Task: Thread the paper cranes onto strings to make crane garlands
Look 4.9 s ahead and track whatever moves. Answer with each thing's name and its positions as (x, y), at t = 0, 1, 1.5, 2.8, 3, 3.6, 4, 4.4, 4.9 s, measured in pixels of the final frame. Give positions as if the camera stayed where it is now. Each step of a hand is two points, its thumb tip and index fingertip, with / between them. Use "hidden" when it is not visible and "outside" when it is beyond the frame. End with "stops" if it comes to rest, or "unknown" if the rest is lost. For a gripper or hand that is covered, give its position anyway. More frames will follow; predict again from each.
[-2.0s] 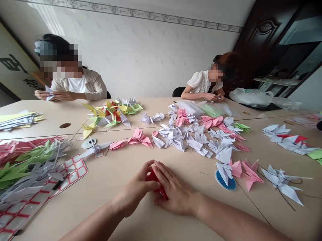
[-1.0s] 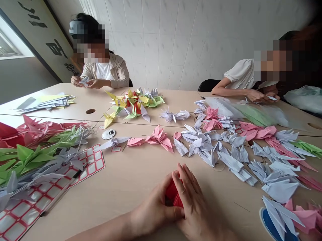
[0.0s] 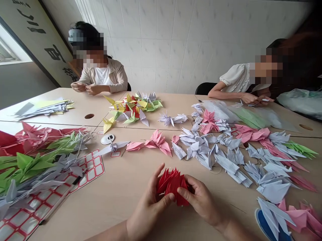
red paper crane bundle: (172, 185) (175, 190) (171, 186) (171, 190) (174, 193) (181, 217) (187, 233) (186, 231) (179, 205)
left hand: (172, 191)/(165, 165) (175, 193)/(179, 182) (168, 180)/(171, 172) (177, 198)/(170, 173) (182, 205)/(181, 186) (190, 224)/(182, 188) outside outside (178, 205)/(176, 207)
right hand: (177, 187)/(175, 188) (177, 191)/(175, 189) (176, 191)/(172, 180) (176, 198)/(176, 196) (176, 195)/(176, 187) (176, 202)/(182, 210) (180, 199)/(188, 216) (181, 197)/(190, 215) (183, 186)/(183, 197)

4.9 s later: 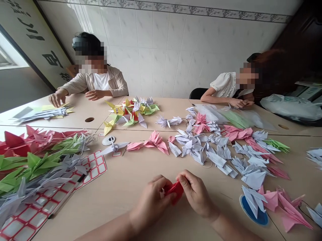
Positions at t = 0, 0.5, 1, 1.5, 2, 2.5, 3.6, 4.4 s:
red paper crane bundle: (175, 191) (174, 188) (183, 197) (172, 173) hidden hidden (245, 121) (241, 125)
left hand: (175, 192)/(173, 195) (167, 186)/(169, 192) (179, 194)/(172, 195) (164, 169)/(167, 170) (156, 161)/(160, 164) (161, 162)/(163, 166) (168, 169)/(167, 171) (161, 180)/(162, 181)
right hand: (179, 175)/(179, 185) (184, 168)/(176, 166) (177, 186)/(176, 184) (169, 164)/(170, 163) unknown

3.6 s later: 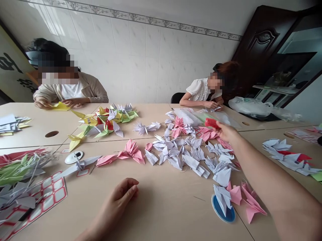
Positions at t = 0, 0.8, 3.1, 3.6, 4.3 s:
red paper crane bundle: (212, 124) (204, 125) stops
green paper crane string: (15, 171) (15, 171) hidden outside outside
left hand: (138, 185)/(139, 187) (124, 202)/(128, 202) unknown
right hand: (214, 119)/(211, 119) outside (149, 227)/(142, 218) (153, 217)/(152, 199) (155, 212)/(154, 193)

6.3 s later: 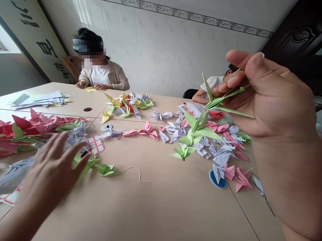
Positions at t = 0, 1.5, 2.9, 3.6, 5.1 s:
green paper crane string: (199, 124) (188, 157) (163, 131) (169, 137) (165, 142)
green paper crane string: (95, 165) (75, 163) stops
left hand: (100, 156)/(100, 143) (146, 180)/(148, 161) (149, 123)/(161, 121) (159, 137)/(161, 123) (159, 131)/(157, 135)
right hand: (250, 57)/(238, 55) (216, 118)/(209, 117) (173, 140)/(169, 129) (184, 138)/(179, 131) (174, 141)/(177, 145)

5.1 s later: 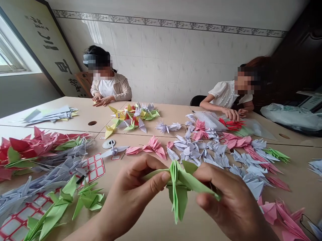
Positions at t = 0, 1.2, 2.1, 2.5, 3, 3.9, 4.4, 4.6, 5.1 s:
green paper crane string: (179, 184) (176, 186) (173, 180) (174, 181) (175, 180) (174, 188) (166, 173) (164, 169) (171, 163)
left hand: (170, 173)/(167, 179) (161, 159)/(157, 153) (155, 153)/(152, 150) (151, 151)/(149, 147) (150, 150)/(146, 147) (171, 179)/(175, 157) (156, 156)/(158, 147) (151, 150)/(154, 141) (152, 147)/(157, 140)
right hand: (195, 197)/(198, 193) (197, 163)/(202, 182) (196, 155)/(202, 174) (199, 156)/(205, 175) (203, 155)/(207, 174) (194, 163)/(197, 182) (190, 168)/(184, 164) (180, 184)/(180, 165) (185, 173)/(184, 171)

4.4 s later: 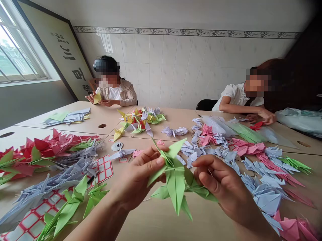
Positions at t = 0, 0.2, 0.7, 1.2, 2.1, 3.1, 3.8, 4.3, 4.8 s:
green paper crane string: (175, 177) (173, 173) (179, 167) (183, 177) (179, 190) (179, 180) (179, 177) (179, 173) (179, 174)
left hand: (165, 160)/(167, 151) (160, 153)/(163, 145) (162, 151)/(166, 144) (177, 174)/(175, 169) (167, 160)/(163, 173) (165, 157)/(162, 171) (167, 156)/(161, 167) (165, 154)/(158, 164) (164, 151)/(170, 155)
right hand: (199, 174)/(193, 170) (189, 189)/(189, 170) (194, 178)/(193, 177) (199, 165)/(196, 176) (203, 159)/(204, 179) (206, 157)/(207, 173) (207, 155)/(206, 171) (207, 154)/(207, 166) (207, 152)/(202, 165)

